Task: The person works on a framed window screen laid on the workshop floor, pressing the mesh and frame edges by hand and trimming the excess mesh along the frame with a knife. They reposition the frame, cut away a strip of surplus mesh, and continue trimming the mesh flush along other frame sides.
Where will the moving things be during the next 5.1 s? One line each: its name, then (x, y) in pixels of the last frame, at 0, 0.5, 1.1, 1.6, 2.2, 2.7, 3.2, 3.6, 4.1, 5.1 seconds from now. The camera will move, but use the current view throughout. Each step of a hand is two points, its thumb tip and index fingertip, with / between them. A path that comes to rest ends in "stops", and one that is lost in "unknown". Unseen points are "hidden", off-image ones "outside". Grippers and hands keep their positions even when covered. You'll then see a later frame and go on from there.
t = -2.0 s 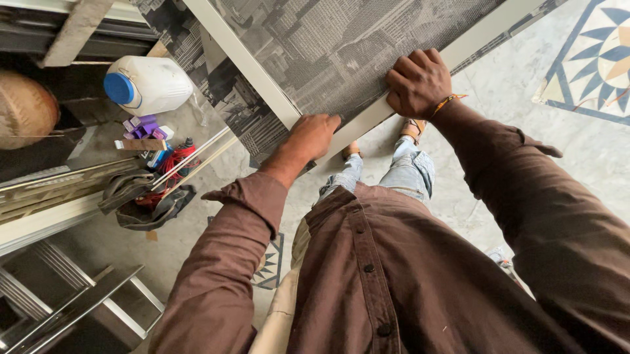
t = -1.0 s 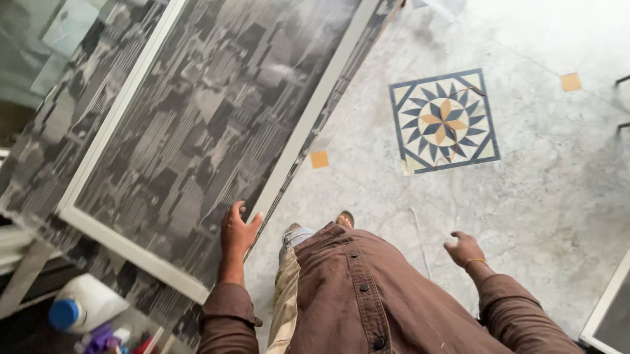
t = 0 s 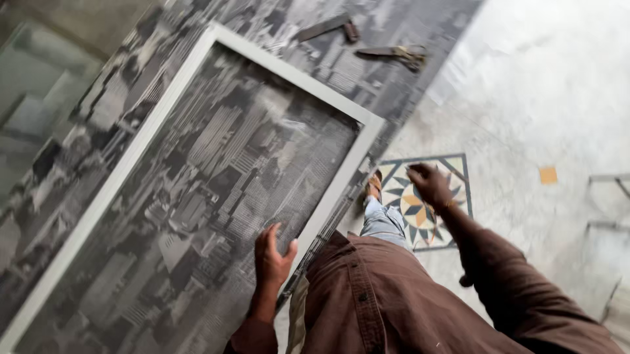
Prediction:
flat metal knife with dark handle: (329, 27) (330, 17) (357, 80) (321, 141) (327, 127) (332, 121) (330, 125) (330, 128) (341, 141) (328, 130)
left hand: (294, 241)/(277, 223) (343, 234)/(320, 235) (349, 126)/(344, 124) (306, 159)/(315, 164) (319, 126)/(320, 132) (329, 121)/(326, 126) (323, 125)/(322, 132) (324, 127)/(322, 132) (345, 139)/(343, 139) (320, 128)/(319, 133)
right hand: (408, 172)/(410, 167) (351, 28)/(357, 8) (362, 121)/(355, 118) (357, 137)/(351, 124) (365, 105)/(362, 97) (366, 111)/(361, 98) stops

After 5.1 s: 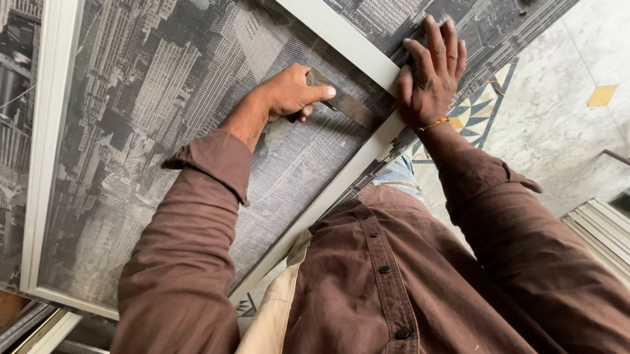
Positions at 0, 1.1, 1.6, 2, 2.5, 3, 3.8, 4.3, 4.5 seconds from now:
flat metal knife with dark handle: (343, 100) (355, 152) (339, 154) (318, 152) (337, 175) (266, 179) (336, 89) (338, 106) (341, 109)
left hand: (331, 92)/(328, 91) (360, 158)/(357, 143) (338, 159)/(337, 146) (306, 154)/(308, 151) (339, 178)/(337, 165) (314, 214)/(284, 199) (313, 172)/(296, 197) (310, 179)/(291, 197) (308, 179)/(290, 196)
right hand: (408, 70)/(407, 45) (411, 68)/(411, 42) (410, 68)/(413, 41) (408, 70)/(410, 43) (409, 72)/(413, 44) (358, 170)/(344, 131) (324, 83)/(322, 62) (331, 102)/(333, 83) (333, 104)/(333, 83)

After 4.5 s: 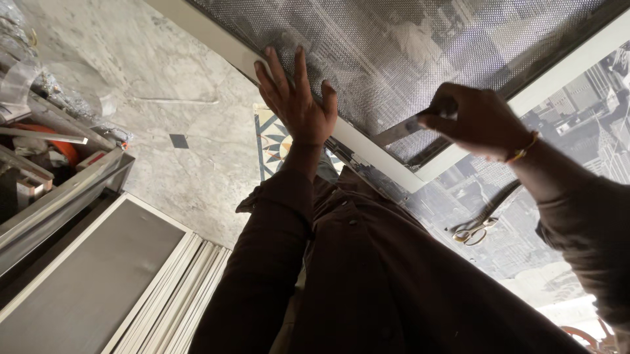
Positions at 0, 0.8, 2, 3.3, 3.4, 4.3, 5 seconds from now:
flat metal knife with dark handle: (409, 126) (344, 49) (348, 94) (383, 128) (389, 118) outside (258, 10)
left hand: (327, 79)/(300, 48) (266, 44)/(217, 25) (265, 40)/(212, 21) (269, 42)/(217, 25) (267, 42)/(217, 26) outside outside
right hand: (422, 122)/(435, 118) (360, 32)/(360, 4) (337, 81)/(354, 79) (389, 132)/(404, 136) (404, 121)/(416, 116) outside (260, 7)/outside

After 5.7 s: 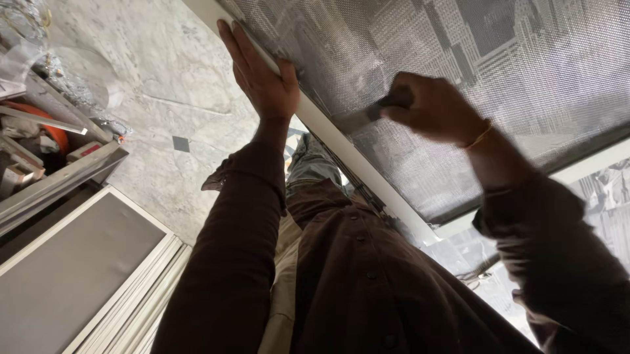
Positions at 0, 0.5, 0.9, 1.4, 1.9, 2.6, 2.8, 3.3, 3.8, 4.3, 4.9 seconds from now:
flat metal knife with dark handle: (368, 115) (388, 147) (382, 107) outside outside (296, 13) (273, 24) (280, 52) (314, 65) (339, 70) outside
left hand: (279, 54)/(234, 26) (277, 55)/(232, 25) (277, 54)/(223, 20) outside outside outside outside outside outside outside outside
right hand: (380, 114)/(392, 110) (393, 150)/(401, 142) (405, 107)/(414, 105) outside outside (319, 1)/(329, 3) (273, 19)/(293, 19) (280, 54)/(293, 44) (324, 66)/(339, 67) (359, 66)/(372, 68) outside

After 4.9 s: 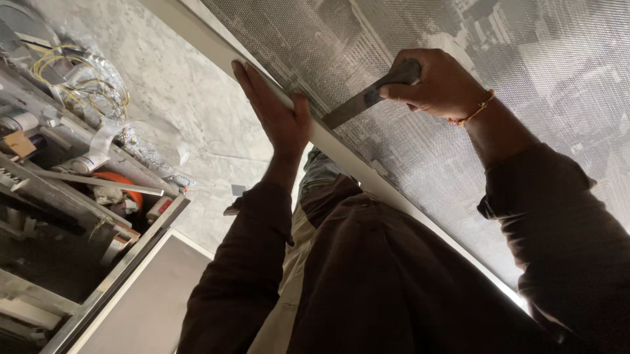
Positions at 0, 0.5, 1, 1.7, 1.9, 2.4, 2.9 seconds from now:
flat metal knife with dark handle: (366, 98) (352, 105) (365, 121) (384, 139) (386, 148) (389, 172) (413, 148)
left hand: (295, 90)/(247, 69) (294, 89)/(249, 68) (295, 90)/(248, 70) (291, 87)/(246, 66) (288, 85)/(244, 65) (293, 83)/(244, 62) (301, 76)/(248, 54)
right hand: (385, 94)/(396, 91) (365, 106)/(372, 103) (380, 119)/(390, 116) (396, 143)/(406, 140) (396, 152)/(405, 148) (399, 164)/(409, 159) (430, 147)/(439, 143)

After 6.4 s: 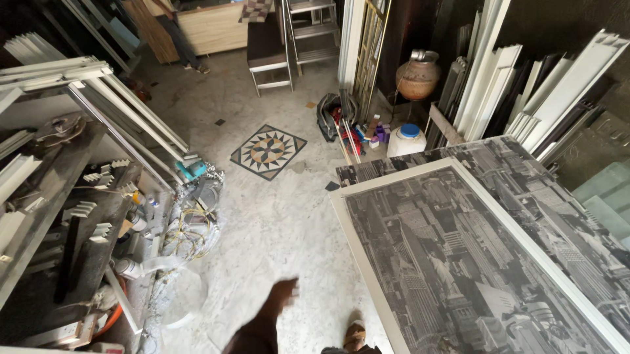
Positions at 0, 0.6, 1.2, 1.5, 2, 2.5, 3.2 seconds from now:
flat metal knife with dark handle: hidden (447, 336) (390, 253) (381, 238) (373, 230) (369, 223) (376, 236)
left hand: (303, 273)/(303, 280) (289, 317)/(286, 325) (349, 230)/(328, 225) (349, 230)/(334, 224) (347, 228)/(335, 222) stops

